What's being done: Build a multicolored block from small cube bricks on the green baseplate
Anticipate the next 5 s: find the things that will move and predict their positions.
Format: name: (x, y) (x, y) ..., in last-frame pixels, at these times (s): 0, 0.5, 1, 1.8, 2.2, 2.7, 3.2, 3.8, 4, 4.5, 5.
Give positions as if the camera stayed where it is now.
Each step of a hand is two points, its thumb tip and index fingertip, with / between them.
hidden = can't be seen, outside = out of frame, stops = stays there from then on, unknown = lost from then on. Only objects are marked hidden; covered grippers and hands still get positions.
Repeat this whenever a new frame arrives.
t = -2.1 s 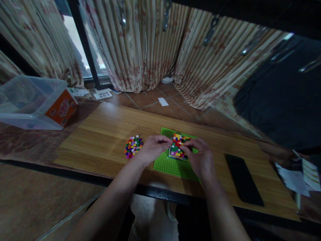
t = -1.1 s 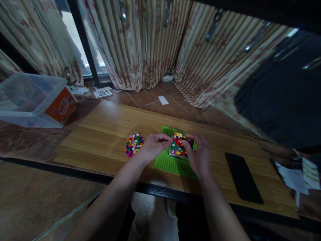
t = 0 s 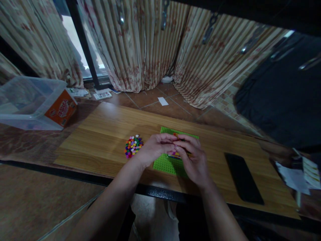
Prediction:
small red cube brick: hidden hidden hidden hidden hidden hidden hidden (175, 145) (176, 146) (178, 148) (189, 147)
left hand: (179, 148)/(179, 141) (171, 142)/(172, 141) (172, 143)/(173, 142) (172, 146)/(174, 145) (153, 129)/(152, 128) (145, 127)/(145, 126) (163, 140)/(160, 145) (176, 146)/(174, 150) (176, 146)/(174, 149) (179, 149)/(177, 152) (173, 141)/(171, 145)
right hand: (178, 148)/(173, 145) (187, 146)/(186, 144) (184, 145)/(185, 143) (184, 145)/(187, 142) (194, 141)/(193, 140) (150, 158)/(144, 159) (161, 150)/(156, 149) (175, 148)/(173, 145) (175, 149)/(173, 146) (179, 150)/(176, 149) (192, 148)/(189, 148)

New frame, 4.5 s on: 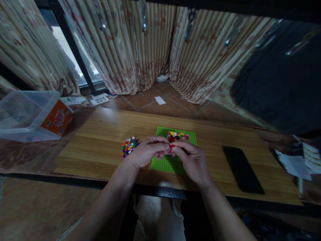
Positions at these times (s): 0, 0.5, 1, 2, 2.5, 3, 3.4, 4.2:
small red cube brick: (172, 146) (184, 144) (182, 144) (183, 142) (182, 142) hidden hidden hidden
small green cube brick: hidden hidden hidden hidden hidden (176, 142) (191, 139) (184, 140)
left hand: (172, 147)/(171, 150) (168, 140)/(166, 144) (168, 141)/(166, 143) (172, 142)/(169, 145) (172, 143)/(169, 146) (179, 144)/(176, 146) (171, 137)/(168, 140) (171, 139)/(168, 142)
right hand: (173, 148)/(170, 148) (187, 145)/(184, 145) (182, 143)/(182, 145) (184, 141)/(181, 145) (185, 141)/(180, 144) (177, 145)/(172, 142) (192, 139)/(190, 139) (183, 140)/(185, 140)

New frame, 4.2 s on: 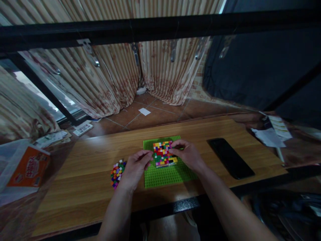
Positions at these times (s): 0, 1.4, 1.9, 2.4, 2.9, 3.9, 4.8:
small yellow cube brick: hidden hidden hidden hidden (136, 160) (175, 145) (171, 149)
left hand: (155, 154)/(155, 156) (110, 150)/(112, 151) (109, 152)/(110, 153) (116, 152)/(118, 154) (129, 150)/(138, 153) (144, 154)/(145, 150) (145, 153)/(146, 150)
right hand: (168, 149)/(171, 148) (136, 186)/(131, 189) (123, 194)/(123, 183) (135, 178)/(132, 182) (140, 161)/(136, 159) (174, 147)/(174, 146) (170, 150)/(171, 149)

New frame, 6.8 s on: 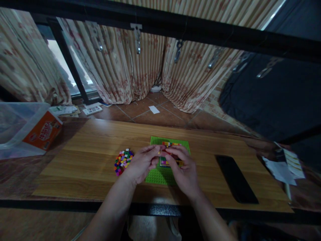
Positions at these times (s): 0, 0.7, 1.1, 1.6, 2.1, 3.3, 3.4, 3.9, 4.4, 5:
small orange-yellow cube brick: (160, 152) (187, 146) (185, 152) (183, 153) stops
left hand: (164, 149)/(164, 150) (159, 144)/(161, 147) (159, 146)/(160, 147) stops
right hand: (168, 156)/(164, 151) (185, 148)/(183, 147) (185, 152)/(186, 152) (182, 154)/(184, 154) (180, 154)/(182, 154) (182, 153)/(182, 153) (182, 153)/(181, 153) (182, 153)/(183, 151) (184, 152)/(183, 151) (182, 154)/(182, 153)

